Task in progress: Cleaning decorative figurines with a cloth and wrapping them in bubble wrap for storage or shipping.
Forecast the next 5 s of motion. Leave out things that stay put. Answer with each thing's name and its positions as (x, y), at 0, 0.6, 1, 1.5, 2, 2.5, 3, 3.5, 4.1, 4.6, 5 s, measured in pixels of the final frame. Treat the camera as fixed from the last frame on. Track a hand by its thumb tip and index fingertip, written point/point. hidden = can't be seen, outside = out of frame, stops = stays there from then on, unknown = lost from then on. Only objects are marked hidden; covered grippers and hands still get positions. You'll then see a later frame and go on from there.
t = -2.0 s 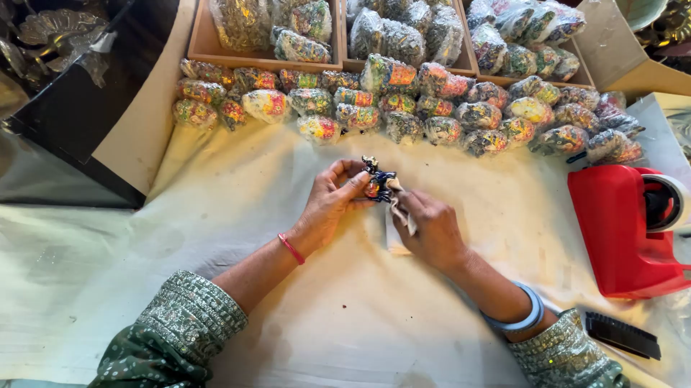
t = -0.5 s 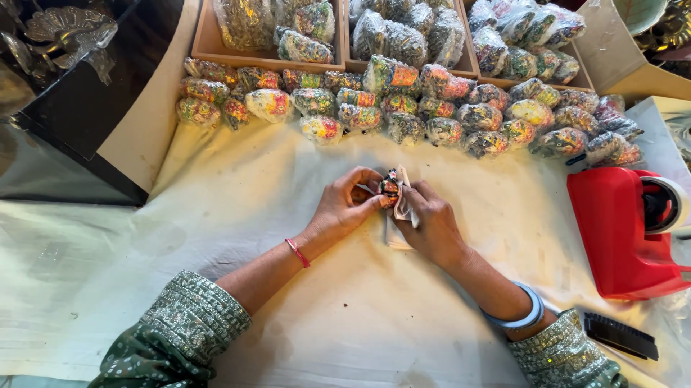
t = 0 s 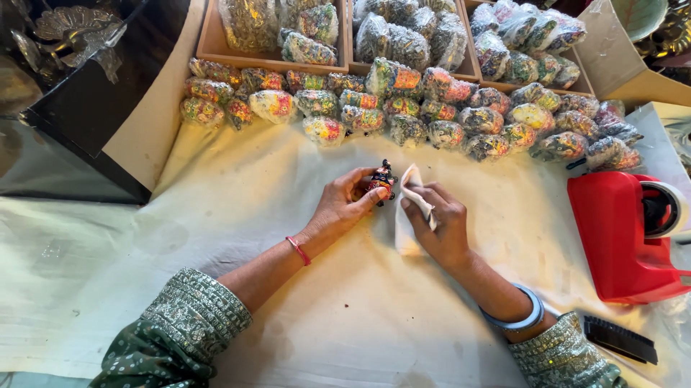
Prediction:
pale pink cleaning cloth: (411, 211) (397, 212) (393, 209) (388, 220) (388, 220) (405, 214) (403, 214) (397, 221) (397, 225) (391, 218) (390, 222)
left hand: (384, 193)/(383, 174) (384, 204)/(380, 175) (382, 204)/(381, 175) (379, 207)/(385, 179) (378, 209)/(385, 181) (381, 200)/(379, 175) (390, 210)/(385, 178) (385, 199)/(379, 173) (380, 197)/(372, 169) (379, 207)/(383, 182) (380, 205)/(386, 179)
right hand: (404, 203)/(406, 188) (395, 222)/(396, 194) (395, 228)/(390, 188) (393, 246)/(375, 194) (395, 242)/(375, 195) (396, 213)/(400, 175) (392, 221)/(401, 175) (386, 225)/(394, 184) (386, 228)/(389, 192) (391, 233)/(382, 182) (397, 236)/(377, 194)

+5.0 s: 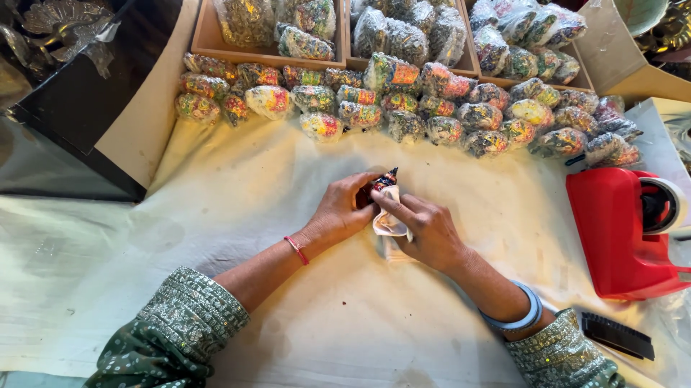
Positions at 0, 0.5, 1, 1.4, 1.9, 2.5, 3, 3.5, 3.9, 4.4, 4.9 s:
small painted black and red elephant figurine: (380, 184) (380, 181) (373, 186) (374, 191) (382, 188) (381, 187) (377, 191) (377, 192) (379, 191) (382, 192) (379, 201)
pale pink cleaning cloth: (389, 219) (395, 223) (387, 200) (394, 196) (417, 196) (405, 205) (394, 207) (394, 206) (397, 203) (407, 208) (403, 208)
left hand: (379, 202)/(385, 175) (378, 201)/(380, 168) (379, 202)/(377, 178) (379, 203)/(378, 176) (378, 208)/(382, 172) (379, 207)/(380, 170) (378, 202)/(381, 172) (379, 201)/(381, 173) (379, 207)/(382, 175) (391, 201)/(384, 181) (390, 214)/(387, 191)
right hand: (396, 232)/(376, 191) (392, 229)/(381, 194) (394, 219)/(373, 191) (408, 212)/(383, 185) (431, 206)/(413, 172) (410, 214)/(396, 183) (398, 220)/(388, 187) (395, 221)/(384, 183) (398, 216)/(389, 177) (399, 211)/(396, 180) (408, 213)/(395, 181)

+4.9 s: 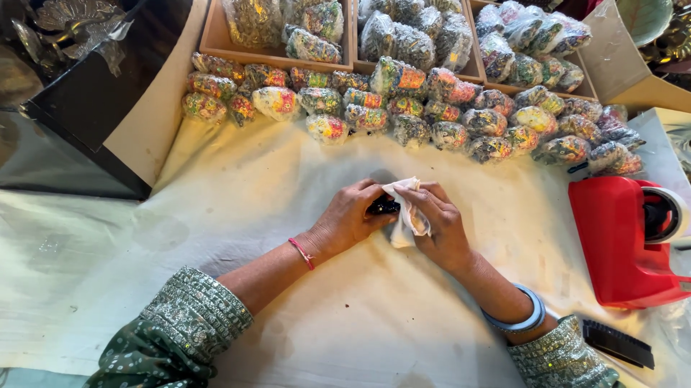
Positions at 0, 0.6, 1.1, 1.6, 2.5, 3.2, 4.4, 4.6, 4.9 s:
small painted black and red elephant figurine: (382, 204) (379, 199) (381, 196) (386, 200) (394, 190) (406, 190) (415, 192) stops
pale pink cleaning cloth: (407, 212) (402, 212) (395, 227) (411, 213) (499, 246) stops
left hand: (393, 218)/(390, 194) (389, 210)/(389, 184) (382, 212)/(388, 182) (391, 215)/(393, 185) (387, 202)/(391, 172) (387, 214)/(397, 180) (382, 221)/(393, 185) stops
right hand: (411, 217)/(399, 185) (410, 227)/(394, 191) (392, 240)/(382, 212) (398, 216)/(399, 186) (397, 210)/(402, 173) (399, 213)/(413, 172) outside outside (689, 281)/(686, 256)

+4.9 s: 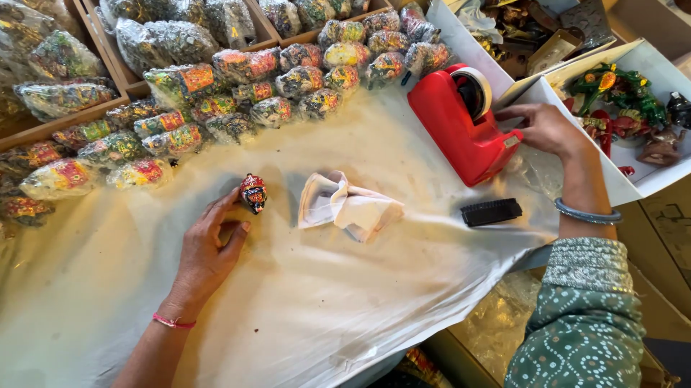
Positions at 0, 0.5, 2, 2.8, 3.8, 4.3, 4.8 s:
thin clear plastic sheet: (537, 175) (524, 181) (514, 154) (528, 156) (524, 165) stops
left hand: (248, 226)/(237, 188) (247, 225)/(238, 188) (242, 223)/(236, 187) (240, 225)/(234, 190) (231, 237)/(223, 201) (250, 236)/(246, 201) (246, 233)/(242, 197)
right hand: (508, 132)/(500, 113) (514, 166)/(519, 141) (521, 159)/(526, 147) (523, 80)/(505, 77) (599, 207)/(587, 222) (496, 275)/(502, 264) (525, 253)/(529, 244)

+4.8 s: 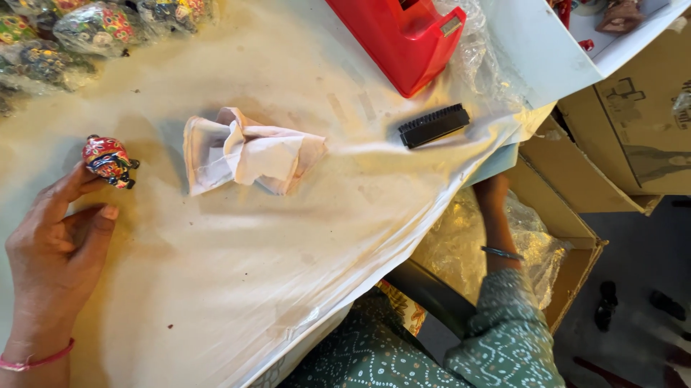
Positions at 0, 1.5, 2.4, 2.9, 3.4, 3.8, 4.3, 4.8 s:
small piece of bubble wrap: hidden (112, 226) (44, 254) (28, 254) (33, 236) (27, 235) (93, 201) (134, 197)
left hand: (110, 209)/(85, 160) (100, 219)/(75, 194) (11, 242)/(32, 223) outside/(22, 225) (8, 226)/(31, 200) (11, 227)/outside (17, 210)/outside outside
right hand: (481, 166)/(485, 156) outside/(159, 381) unknown

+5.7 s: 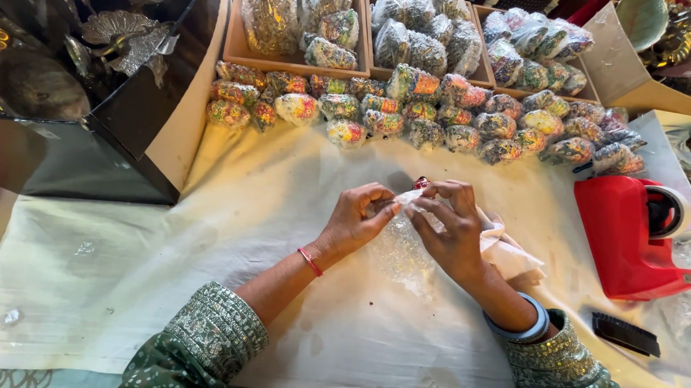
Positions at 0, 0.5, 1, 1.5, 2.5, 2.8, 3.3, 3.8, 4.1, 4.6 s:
small piece of bubble wrap: (406, 239) (411, 245) (411, 245) (403, 259) (391, 263) (386, 264) (382, 204) (380, 238) (404, 225) (425, 201)
small scrap of clear tape: hidden hidden hidden hidden (424, 190) (489, 162) hidden hidden hidden hidden
left hand: (397, 206)/(391, 202) (400, 213)/(393, 212) (410, 220)/(399, 202) (392, 221)/(394, 220) (407, 221)/(390, 223) (398, 218)/(383, 222) (391, 202)/(385, 201) (390, 194)/(398, 190) (402, 206)/(408, 189) (393, 185)/(388, 193)
right hand: (411, 212)/(416, 200) (433, 193)/(437, 192) (426, 198)/(428, 197) (419, 202)/(416, 191) (436, 194)/(433, 186) (491, 163)/(493, 156) (330, 297)/(298, 300) (407, 232)/(412, 203) (432, 236)/(430, 230) (468, 202)/(465, 195)

